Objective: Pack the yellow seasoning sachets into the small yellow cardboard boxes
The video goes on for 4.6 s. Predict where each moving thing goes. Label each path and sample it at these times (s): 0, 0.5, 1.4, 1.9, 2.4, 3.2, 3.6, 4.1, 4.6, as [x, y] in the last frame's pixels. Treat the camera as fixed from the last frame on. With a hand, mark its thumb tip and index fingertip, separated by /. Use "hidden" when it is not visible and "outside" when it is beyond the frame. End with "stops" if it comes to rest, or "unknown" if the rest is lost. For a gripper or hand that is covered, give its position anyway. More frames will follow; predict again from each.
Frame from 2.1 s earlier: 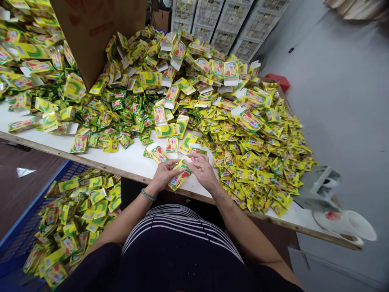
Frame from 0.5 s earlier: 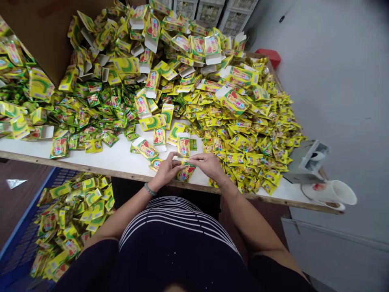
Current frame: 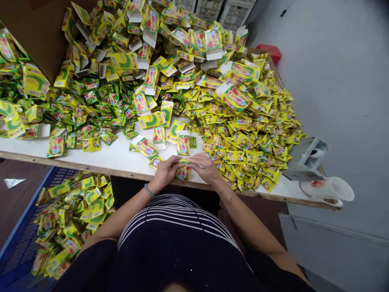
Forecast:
small yellow cardboard box: [184, 170] [166, 165] [157, 158] hidden hidden hidden hidden hidden hidden
small yellow cardboard box: [183, 144] [183, 144] [180, 146] [159, 162] [159, 162] [159, 162] [162, 162] [165, 163] [170, 163]
green seasoning sachet: [193, 142] [193, 142] hidden hidden [183, 154] [178, 156] [175, 160] hidden hidden
left hand: [182, 164]/[183, 161] [169, 156]/[169, 152] [154, 166]/[163, 147] [107, 175]/[101, 162] [183, 152]/[179, 145] [179, 149]/[177, 149] [177, 155]/[174, 150] [167, 169]/[161, 157] [174, 170]/[168, 154]
right hand: [187, 164]/[183, 160] [186, 158]/[185, 153] [177, 151]/[184, 138] [187, 144]/[186, 133] [208, 147]/[203, 139] [187, 149]/[190, 143] [177, 154]/[179, 152] [182, 150]/[188, 152] [182, 153]/[184, 152]

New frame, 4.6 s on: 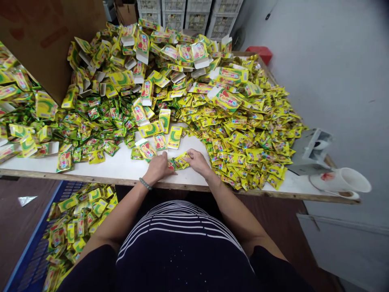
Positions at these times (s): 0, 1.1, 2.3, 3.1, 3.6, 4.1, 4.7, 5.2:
small yellow cardboard box: [170, 167] [156, 175] [154, 175] [155, 173] [155, 175] [156, 175] [153, 176] [149, 170]
yellow seasoning sachet: [181, 161] [167, 162] hidden hidden hidden hidden hidden hidden
left hand: [176, 175]/[168, 160] [168, 170]/[165, 163] [169, 171]/[166, 166] [162, 170]/[161, 164] [165, 171]/[155, 164] [166, 171]/[157, 164] [166, 172]/[158, 164] [153, 167]/[152, 160]
right hand: [183, 158]/[185, 156] [167, 162]/[164, 163] [171, 162]/[169, 165] [168, 162]/[168, 161] [163, 165]/[164, 166] [165, 164]/[166, 165] [165, 169]/[163, 169] [173, 157]/[167, 150]

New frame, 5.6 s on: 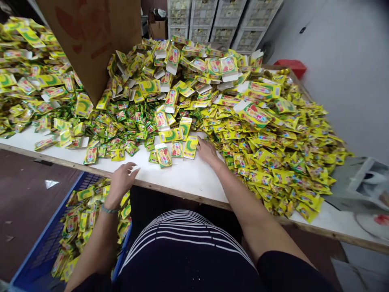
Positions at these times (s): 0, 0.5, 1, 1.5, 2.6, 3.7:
small yellow cardboard box: [190, 147] [190, 147] [190, 147] [190, 147] [191, 168] [188, 179]
yellow seasoning sachet: hidden [197, 154] [194, 160] [187, 168] [207, 154] [196, 164]
left hand: [136, 169]/[135, 166] [148, 151]/[145, 152] [179, 166]/[172, 166] [186, 164]/[180, 168] [191, 174]/[188, 166] [189, 179]/[185, 174]
right hand: [197, 146]/[196, 137] [196, 155]/[199, 150] [192, 164]/[192, 158] [189, 171]/[187, 165] [206, 157]/[206, 154] [195, 164]/[191, 162]

